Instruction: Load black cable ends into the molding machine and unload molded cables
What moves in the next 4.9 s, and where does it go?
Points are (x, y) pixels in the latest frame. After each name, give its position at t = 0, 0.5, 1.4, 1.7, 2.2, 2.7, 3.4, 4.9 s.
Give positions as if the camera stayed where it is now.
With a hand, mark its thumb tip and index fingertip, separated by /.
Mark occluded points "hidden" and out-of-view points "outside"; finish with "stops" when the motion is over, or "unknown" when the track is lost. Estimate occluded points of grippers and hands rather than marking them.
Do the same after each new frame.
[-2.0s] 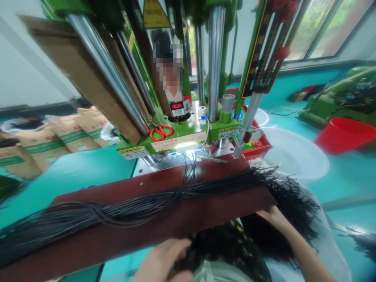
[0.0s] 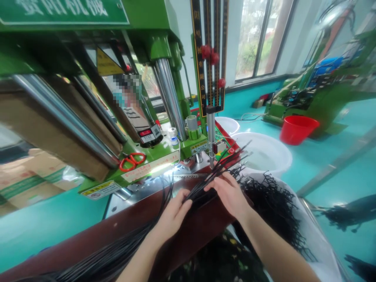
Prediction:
bunch of black cables with metal plugs: (197, 190) (191, 192) (217, 230) (226, 231) (224, 230) (224, 229) (196, 230) (205, 249)
metal jig bar: (187, 175) (187, 175) (187, 175) (187, 175) (187, 175) (187, 175) (185, 175) (205, 185)
left hand: (189, 200)/(191, 200) (182, 203)/(185, 199) (223, 224)/(229, 230) (230, 220)/(232, 228) (232, 211)/(232, 213) (232, 206)/(236, 213) (190, 197)/(192, 203) (203, 197)/(204, 202)
right hand: (215, 178)/(214, 171) (217, 196)/(209, 186) (217, 197)/(206, 187) (217, 184)/(206, 181) (222, 198)/(204, 188) (216, 211)/(197, 196) (200, 177)/(195, 172) (217, 195)/(214, 188)

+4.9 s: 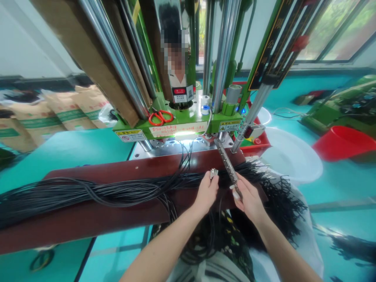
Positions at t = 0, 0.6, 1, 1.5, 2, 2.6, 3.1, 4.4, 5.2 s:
bunch of black cables with metal plugs: (211, 219) (215, 220) (213, 220) (213, 218) (211, 219) (209, 220) (209, 221) (206, 220) (204, 222)
metal jig bar: (228, 166) (221, 167) (223, 167) (220, 168) (220, 169) (217, 176) (218, 176) (219, 176) (214, 180)
left hand: (221, 176)/(220, 180) (227, 182)/(220, 187) (211, 170)/(212, 175) (223, 178)/(217, 185) (210, 170)/(210, 184) (213, 174)/(208, 188) (207, 171)/(205, 179) (196, 167)/(197, 180) (199, 165)/(196, 180)
right hand: (236, 180)/(232, 172) (232, 181)/(227, 174) (234, 180)/(229, 173) (232, 183)/(226, 175) (232, 181)/(227, 176) (229, 186)/(223, 178) (229, 184)/(224, 178) (231, 184)/(225, 179) (228, 190)/(219, 180)

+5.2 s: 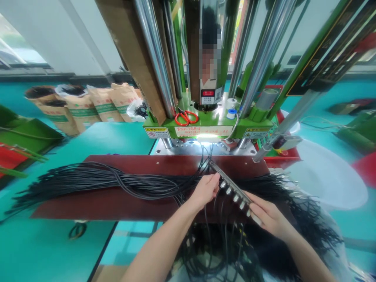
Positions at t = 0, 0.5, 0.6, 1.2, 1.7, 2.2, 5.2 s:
bunch of black cables with metal plugs: (222, 233) (234, 216) (235, 209) (222, 197) (225, 189) stops
metal jig bar: (234, 189) (238, 175) (234, 170) (216, 169) (219, 169) stops
bunch of black cables with molded ends: (204, 161) (204, 161) (204, 161) (206, 157) (207, 158) hidden (214, 152)
left hand: (220, 172)/(215, 187) (213, 180)/(211, 182) (206, 172)/(206, 177) (208, 146)/(210, 147) (213, 146)/(214, 146) unknown
right hand: (250, 203)/(239, 190) (261, 182)/(254, 176) (254, 175)/(247, 172) (233, 168)/(225, 167) (234, 160)/(228, 161) (233, 160)/(228, 162) (226, 118)/(223, 121)

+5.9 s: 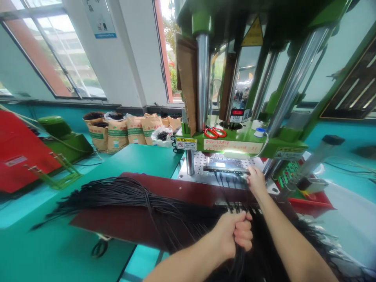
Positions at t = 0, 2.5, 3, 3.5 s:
bunch of black cables with molded ends: (238, 215) (174, 168) stops
left hand: (245, 212)/(247, 218) (238, 173)/(241, 177) (232, 167)/(235, 171) (215, 165)/(214, 162)

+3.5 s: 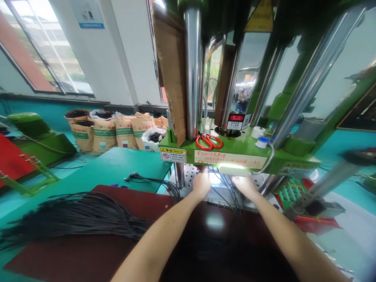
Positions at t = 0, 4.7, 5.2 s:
bunch of black cables with metal plugs: (230, 194) (237, 232) (237, 232)
left hand: (208, 177)/(208, 172) outside/(139, 275) outside/(139, 280)

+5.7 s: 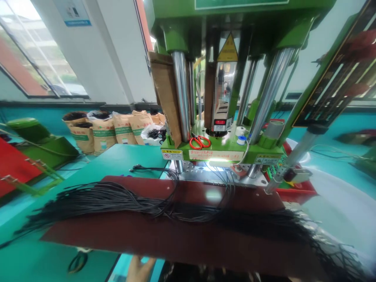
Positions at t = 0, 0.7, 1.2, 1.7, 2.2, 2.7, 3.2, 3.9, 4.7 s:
metal jig bar: (214, 184) (214, 184) (214, 184) (214, 184) (214, 184) (214, 184) (214, 184) (214, 184) (224, 183)
bunch of black cables with metal plugs: hidden hidden hidden hidden (261, 215) (266, 203) (295, 280) outside (243, 255)
left hand: (155, 250)/(150, 247) (156, 251)/(150, 245) outside/(174, 272) (255, 240)/(253, 216) (255, 214)/(254, 213) (257, 211)/(250, 210) outside (267, 249)/(280, 268) (244, 216)/(247, 225)
right hand: (286, 248)/(290, 235) (286, 264)/(286, 260) (293, 267)/(290, 253) (307, 272)/(302, 250) (325, 273)/(320, 253) (315, 252)/(297, 228) (299, 254)/(281, 257) (265, 237)/(245, 218) (246, 188)/(239, 184)

